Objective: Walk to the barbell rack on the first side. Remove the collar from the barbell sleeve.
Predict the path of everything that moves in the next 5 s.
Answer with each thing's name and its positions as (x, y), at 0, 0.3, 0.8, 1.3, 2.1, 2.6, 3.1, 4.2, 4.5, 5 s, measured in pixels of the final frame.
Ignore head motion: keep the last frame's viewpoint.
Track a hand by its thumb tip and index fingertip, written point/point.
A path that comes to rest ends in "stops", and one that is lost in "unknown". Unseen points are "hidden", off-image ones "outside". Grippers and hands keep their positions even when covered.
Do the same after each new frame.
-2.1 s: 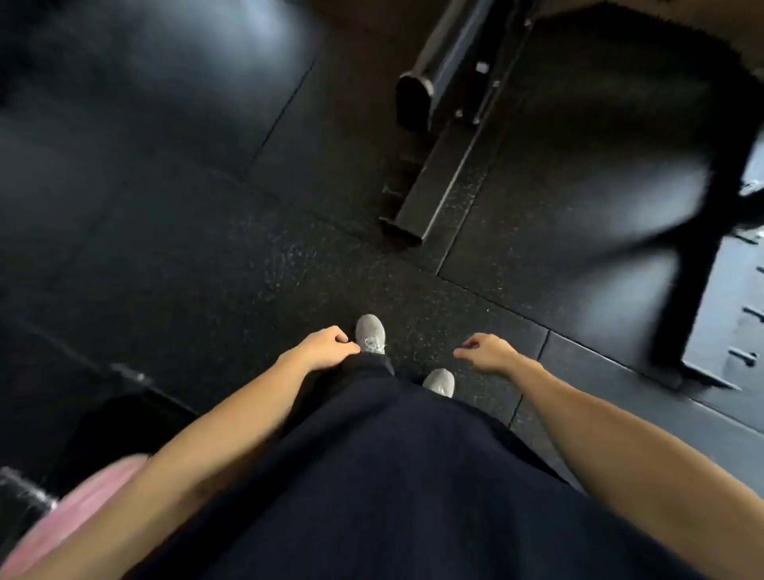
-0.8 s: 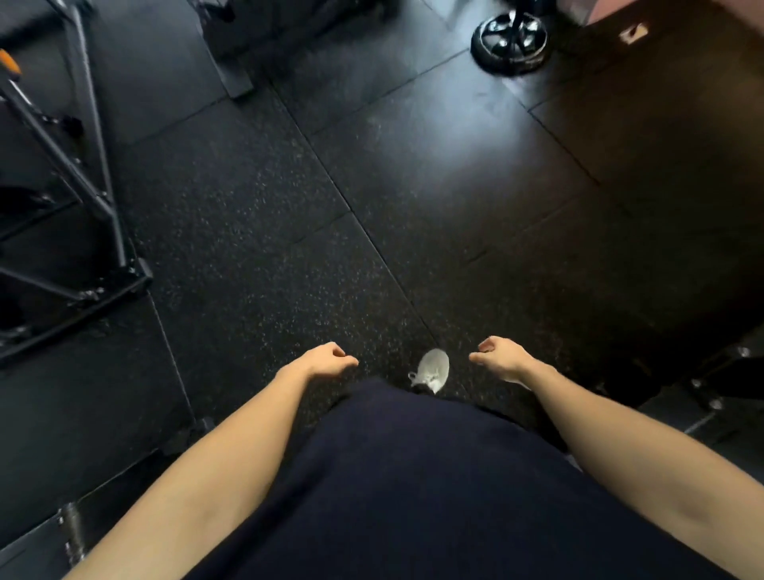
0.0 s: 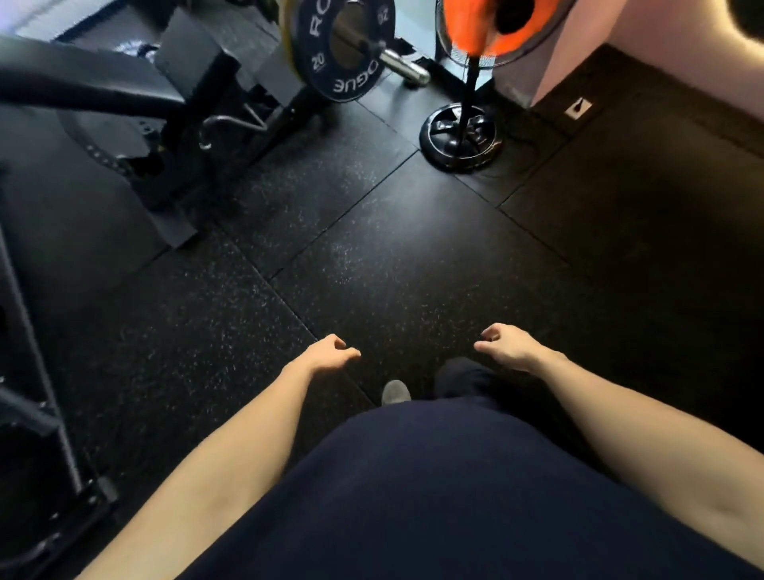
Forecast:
left hand: (361, 345)/(345, 340) (400, 232)/(387, 228) (540, 141)/(532, 137) (670, 166)/(673, 173) outside unknown
right hand: (475, 339)/(484, 332) (492, 244)/(500, 244) (602, 187)/(606, 201) (666, 239)/(659, 265) outside unknown

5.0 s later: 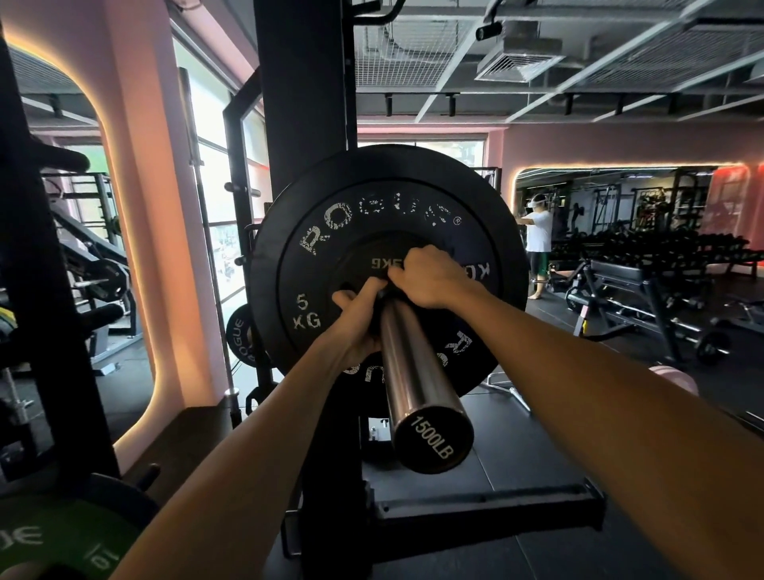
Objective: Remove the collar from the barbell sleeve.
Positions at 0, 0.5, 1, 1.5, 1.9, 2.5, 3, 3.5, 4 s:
black barbell collar: (392, 299) (393, 300) (399, 326) (421, 401) outside outside (691, 415) (584, 450) (564, 483)
left hand: (389, 282)/(369, 297) (389, 285)/(375, 308) (396, 310)/(378, 326) (398, 371)/(438, 395) (532, 572)/(539, 542) outside (710, 465)/(677, 396) (597, 474)/(579, 430) (566, 505)/(553, 466)
right hand: (393, 263)/(410, 277) (428, 247)/(428, 294) (446, 298)/(448, 334) (488, 352)/(492, 414) (670, 523)/outside outside (754, 432)/(739, 425) (612, 461)/(608, 458) (592, 491)/(588, 487)

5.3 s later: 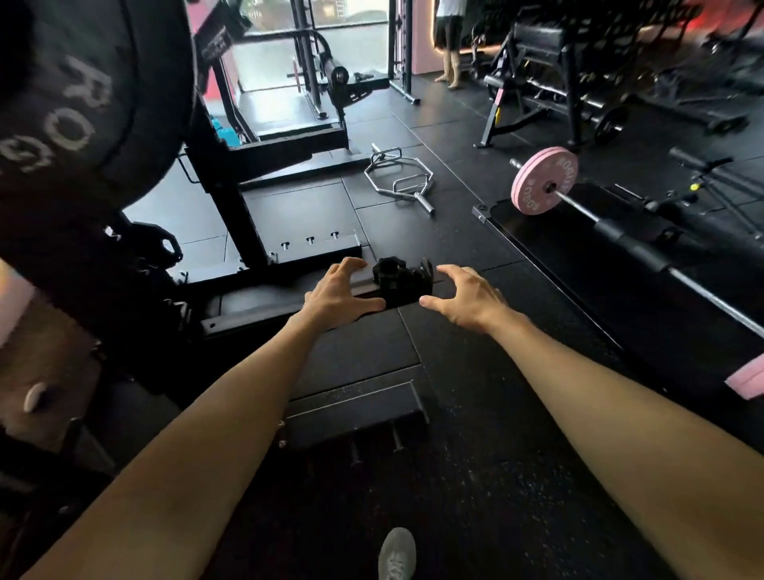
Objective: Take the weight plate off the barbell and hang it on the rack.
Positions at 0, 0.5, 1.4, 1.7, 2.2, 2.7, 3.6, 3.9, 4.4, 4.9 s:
left hand: (387, 304)/(366, 264) (181, 333)/(127, 252) unknown
right hand: (421, 296)/(439, 266) (239, 311)/(278, 218) outside outside outside outside unknown

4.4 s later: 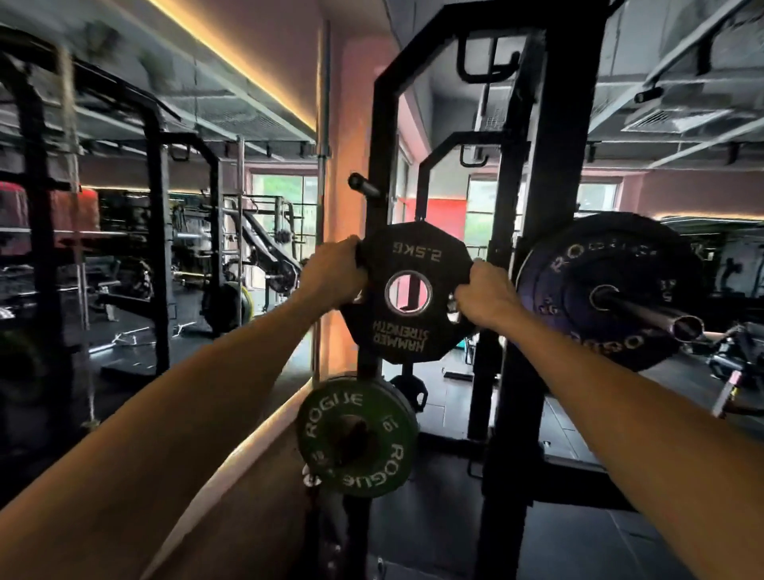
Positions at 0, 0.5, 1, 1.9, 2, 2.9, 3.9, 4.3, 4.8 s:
small black 2.5 kg Hammer Strength plate: (408, 293) (329, 269) (342, 210) (365, 186) (368, 190) (376, 196) stops
left hand: (359, 266)/(358, 255) (290, 245)/(292, 239) (315, 193)/(315, 188) (344, 174)/(342, 169) (347, 176)/(343, 172) (358, 190)/(354, 183) (347, 270)/(343, 258) (359, 286)/(354, 271) (448, 288)/(438, 268)
right hand: (464, 287)/(469, 280) (372, 262)/(377, 259) (377, 208)/(380, 208) (391, 185)/(393, 186) (395, 188)/(395, 190) (395, 194)/(406, 189) (380, 277)/(392, 268) (401, 291)/(417, 277) (517, 300)/(537, 280)

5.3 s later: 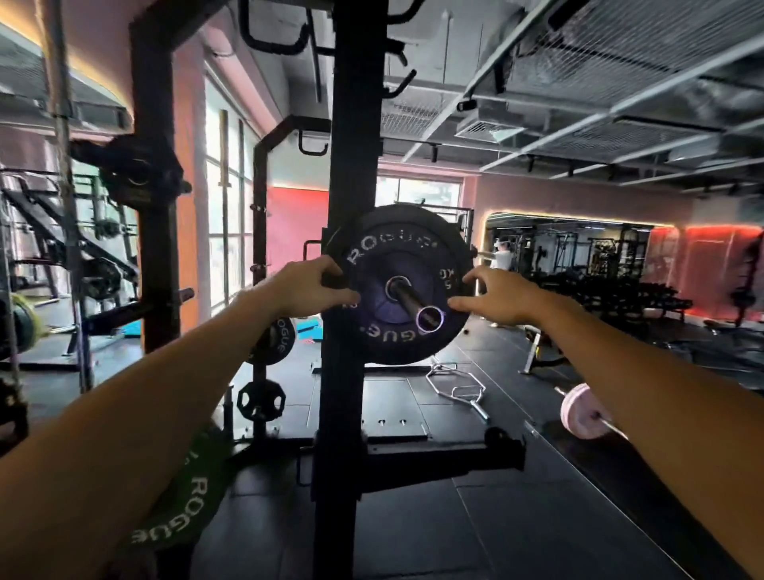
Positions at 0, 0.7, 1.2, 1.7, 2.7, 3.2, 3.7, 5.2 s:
large black 5 kg Rogue plate: (398, 285) (398, 285) (397, 284) (403, 291) (380, 325) (26, 368) outside (93, 320)
left hand: (364, 297)/(345, 276) (384, 270)/(361, 240) (369, 262)/(336, 238) (370, 260)/(334, 240) (305, 261)/(230, 207) outside outside (40, 286)/(17, 263)
right hand: (451, 300)/(467, 282) (452, 276)/(470, 259) (435, 265)/(451, 251) (443, 265)/(454, 248) (467, 279)/(478, 246) (95, 302)/(209, 250) outside/(59, 238) (116, 289)/(175, 274)

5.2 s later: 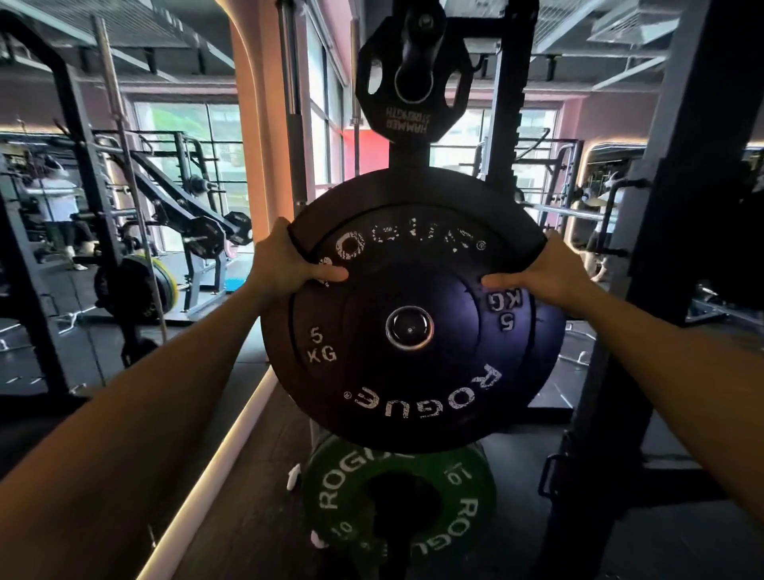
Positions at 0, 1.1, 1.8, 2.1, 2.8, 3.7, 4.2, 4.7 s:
large black 5 kg Rogue plate: (409, 321) (405, 282) stops
left hand: (347, 273)/(300, 237) (359, 251)/(322, 221) (386, 251)/(354, 234) (417, 286)/(387, 262) outside outside outside outside/(746, 256)
right hand: (477, 278)/(513, 246) (452, 251)/(487, 231) (471, 274)/(488, 232) (525, 294)/(527, 253) outside outside outside outside

